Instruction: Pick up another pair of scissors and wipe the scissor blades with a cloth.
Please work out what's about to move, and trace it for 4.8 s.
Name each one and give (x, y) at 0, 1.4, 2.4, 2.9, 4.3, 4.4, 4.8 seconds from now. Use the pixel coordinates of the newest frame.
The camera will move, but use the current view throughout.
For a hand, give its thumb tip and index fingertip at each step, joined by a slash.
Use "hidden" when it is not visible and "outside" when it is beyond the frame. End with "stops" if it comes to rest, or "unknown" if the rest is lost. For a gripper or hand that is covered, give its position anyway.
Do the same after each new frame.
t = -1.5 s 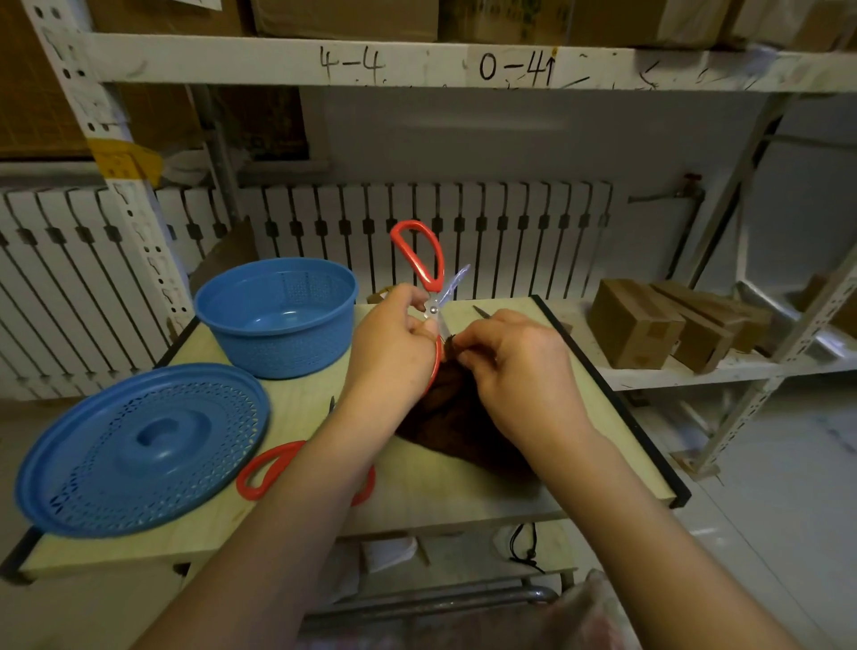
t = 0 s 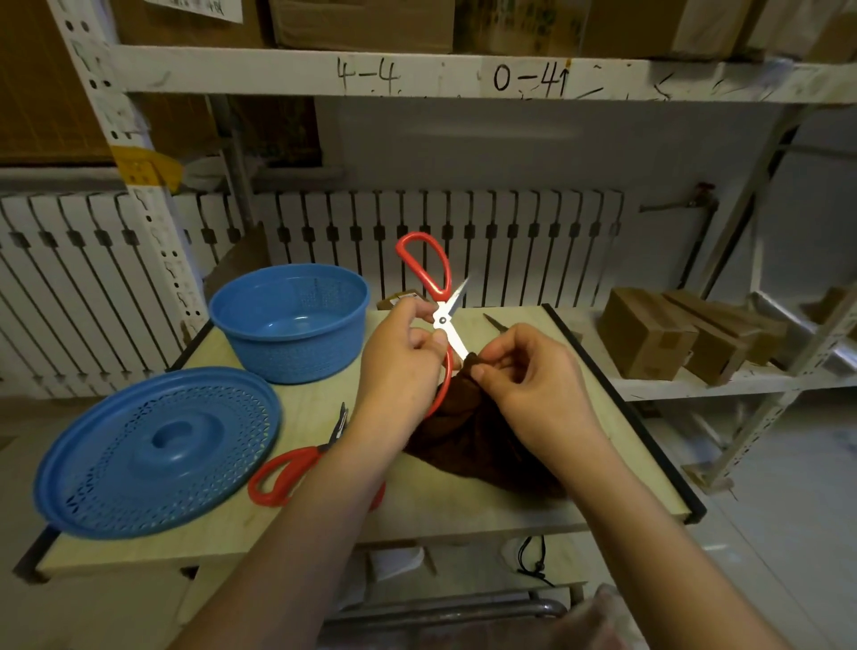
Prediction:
red-handled scissors: (442, 315) (454, 330) (453, 328) (465, 329) (462, 340) stops
brown cloth: (469, 432) (480, 418) (482, 417) (493, 422) stops
left hand: (442, 324)/(447, 305) (455, 345)/(466, 332) (454, 346)/(461, 338) (465, 340)/(474, 335) (463, 351)/(471, 343) (460, 346)/(470, 336) (466, 350)/(474, 344)
right hand: (473, 366)/(478, 357) (452, 334)/(476, 319) (462, 329)/(484, 300) (471, 330)/(493, 301) (480, 331)/(500, 303) (472, 329)/(499, 300) (481, 322)/(502, 298)

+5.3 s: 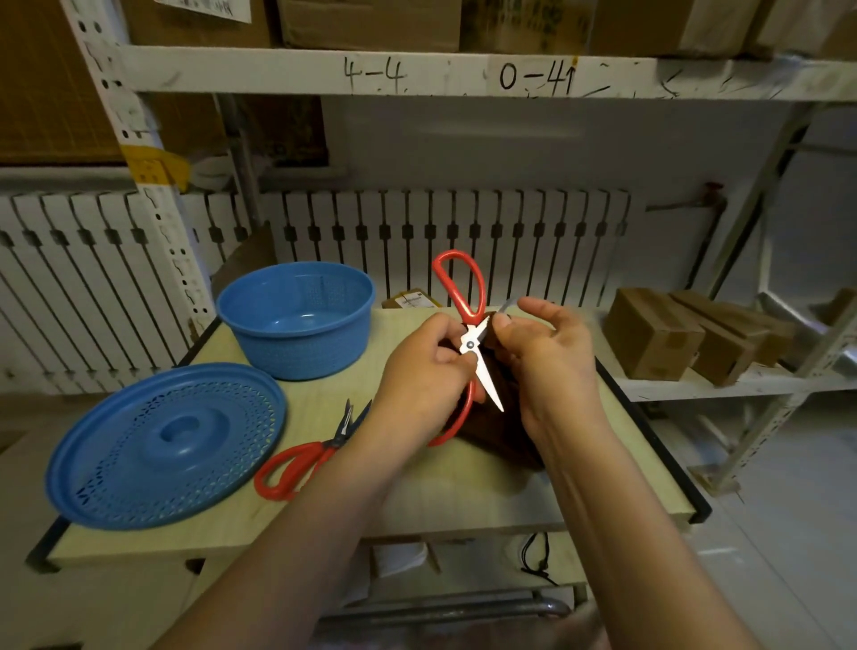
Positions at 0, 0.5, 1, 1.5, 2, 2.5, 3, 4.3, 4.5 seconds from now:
red-handled scissors: (470, 338) (471, 340) (470, 347) (463, 345) (455, 328) (462, 329) (453, 344) stops
brown cloth: (501, 421) (506, 412) (510, 401) (505, 398) (486, 418) (480, 415) (495, 395) (487, 408) (488, 410)
left hand: (469, 353)/(478, 347) (471, 353)/(483, 348) (468, 360)/(476, 355) (460, 356)/(468, 352) (461, 335)/(468, 324) (465, 336)/(474, 331) (452, 355)/(456, 353) stops
right hand: (495, 317)/(517, 297) (502, 310)/(528, 291) (511, 308)/(534, 286) (519, 310)/(538, 297) (472, 338)/(474, 321) (465, 328)/(504, 308) (504, 307)/(535, 297) (480, 328)/(516, 311) (489, 329)/(523, 315)

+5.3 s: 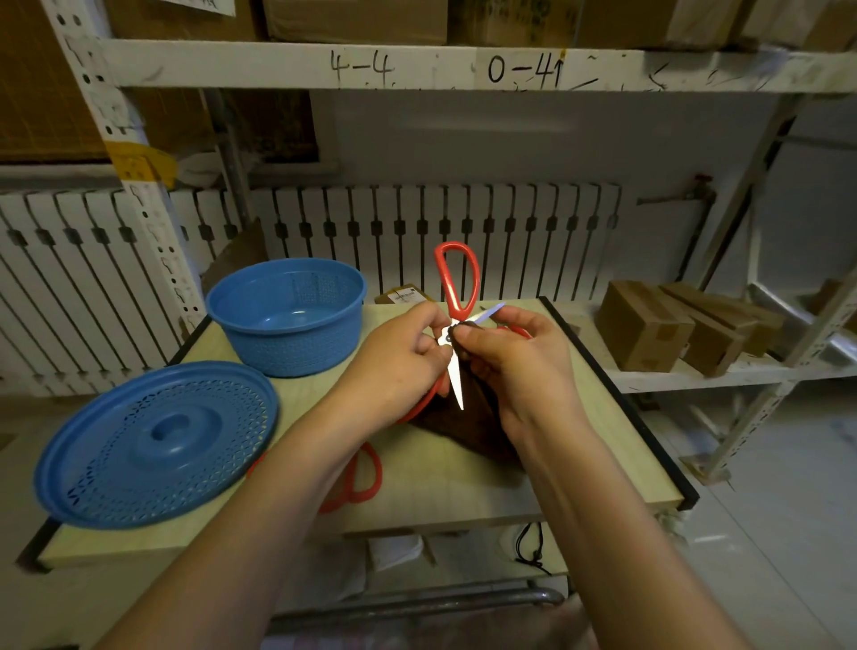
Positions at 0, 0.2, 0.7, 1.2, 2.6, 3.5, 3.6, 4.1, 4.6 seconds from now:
red-handled scissors: (449, 332) (449, 332) (451, 333) (433, 315) (403, 285) (418, 306) (417, 305) (414, 291) (436, 296)
brown cloth: (477, 413) (477, 407) (483, 396) (474, 386) (468, 415) (471, 425) stops
left hand: (451, 341)/(460, 339) (449, 342)/(457, 343) (454, 340)/(464, 333) (436, 324)/(437, 302) (400, 289)/(406, 284) (431, 349)/(435, 300) (421, 339)/(443, 301) (400, 293)/(446, 303) (444, 269)/(444, 278)
right hand: (454, 332)/(491, 303) (463, 323)/(503, 300) (490, 315)/(527, 299) (493, 313)/(525, 298) (476, 353)/(506, 318) (478, 294)/(464, 258) (461, 293)/(450, 241) (455, 268)/(460, 272) (457, 288)/(474, 289)

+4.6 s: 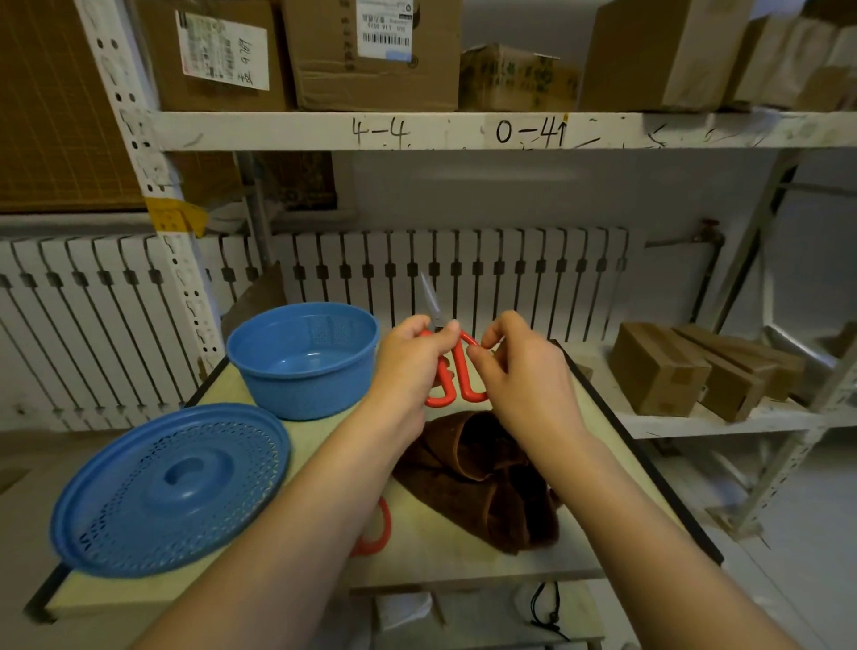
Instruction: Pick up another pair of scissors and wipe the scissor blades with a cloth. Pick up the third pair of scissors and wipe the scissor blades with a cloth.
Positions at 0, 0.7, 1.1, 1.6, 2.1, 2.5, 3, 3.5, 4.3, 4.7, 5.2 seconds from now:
red-handled scissors: (447, 346) (520, 348) (518, 362) (520, 370) (525, 377) stops
red-handled scissors: (334, 522) (334, 522) (334, 522) (334, 522) (334, 522) (305, 536) (294, 495) (382, 390) (415, 379) (371, 376) (390, 383)
left hand: (455, 320)/(455, 327) (507, 335)/(500, 331) (474, 370)/(469, 360) (464, 382)/(462, 378) (379, 437)/(376, 423) (339, 497)/(330, 490) (324, 471)/(314, 446) (368, 399)/(369, 394) (427, 380)/(438, 376) (388, 376)/(403, 377) (401, 377)/(419, 377)
right hand: (467, 338)/(484, 339) (516, 368)/(527, 342) (514, 377)/(529, 373) (518, 366)/(529, 362) (392, 402)/(395, 380) (368, 494)/(366, 499) (367, 464)/(367, 467) (433, 393)/(429, 373) (449, 409)/(440, 388) (462, 410)/(454, 392) (475, 428)/(463, 379)

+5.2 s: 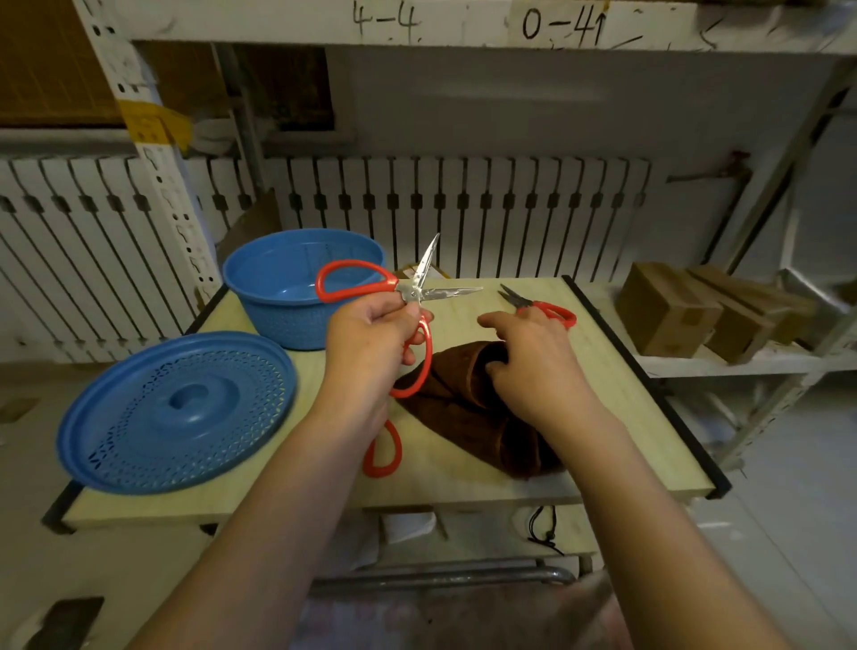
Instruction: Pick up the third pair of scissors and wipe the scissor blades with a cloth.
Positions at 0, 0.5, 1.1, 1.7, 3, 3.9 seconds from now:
red-handled scissors: (412, 295) (413, 272) (442, 262) (465, 281) (474, 309) (474, 319)
brown cloth: (482, 407) (508, 376) (523, 368) (526, 362) (496, 381) (490, 410)
left hand: (414, 301)/(434, 301) (413, 282)/(421, 264) (440, 276)/(450, 258) (460, 294)/(471, 280) (472, 319)/(488, 316) (470, 328)/(481, 306)
right hand: (490, 357)/(478, 308) (531, 295)/(505, 282) (517, 306)/(524, 273) (548, 267)/(550, 285) (516, 310)/(514, 312) (473, 341)/(494, 323)

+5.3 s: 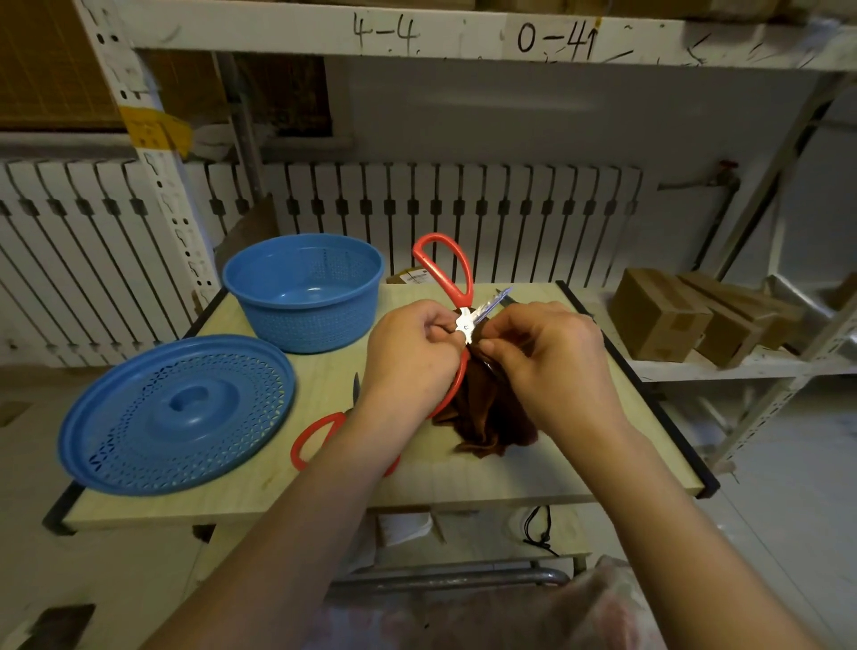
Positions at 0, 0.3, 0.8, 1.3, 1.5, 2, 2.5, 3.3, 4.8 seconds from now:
red-handled scissors: (465, 319) (459, 313) (462, 316) (460, 318) (462, 316) (454, 314) (443, 304) (425, 286) (429, 299)
brown cloth: (486, 405) (490, 393) (486, 403) (484, 404) (486, 404) (487, 398) (490, 387) stops
left hand: (458, 330)/(469, 320) (452, 325)/(465, 320) (454, 330)/(466, 327) (447, 330)/(461, 328) (451, 326)/(462, 329) (444, 329)/(461, 322) (436, 320)/(452, 315) (427, 298)/(431, 292) (434, 307)/(439, 305)
right hand: (478, 343)/(474, 335) (501, 320)/(497, 311) (480, 327)/(480, 325) (483, 338)/(481, 337) (483, 329)/(480, 330) (482, 330)/(479, 329) (493, 315)/(493, 319) (517, 333)/(521, 312) (520, 343)/(513, 326)

